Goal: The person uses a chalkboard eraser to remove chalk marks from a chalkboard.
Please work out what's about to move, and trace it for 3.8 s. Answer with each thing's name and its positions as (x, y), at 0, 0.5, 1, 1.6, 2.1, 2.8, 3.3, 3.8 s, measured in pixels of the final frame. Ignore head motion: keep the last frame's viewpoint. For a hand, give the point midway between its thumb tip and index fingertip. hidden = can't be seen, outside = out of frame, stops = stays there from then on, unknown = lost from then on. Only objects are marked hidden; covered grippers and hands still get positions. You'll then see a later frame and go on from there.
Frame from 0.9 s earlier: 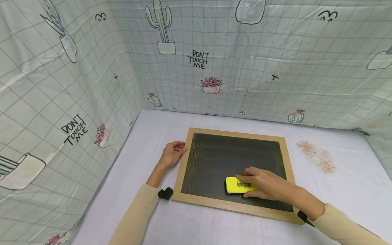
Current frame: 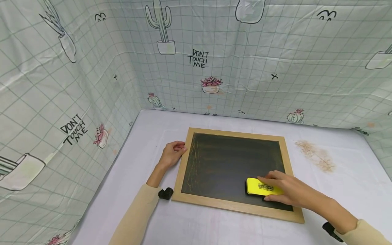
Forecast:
yellow and black chalkboard eraser: (264, 187) (268, 188) (270, 180) (280, 167) (292, 157) (307, 151) (312, 149) (311, 151)
right hand: (261, 188) (264, 189) (267, 181) (277, 168) (289, 158) (304, 149) (310, 147) (310, 148)

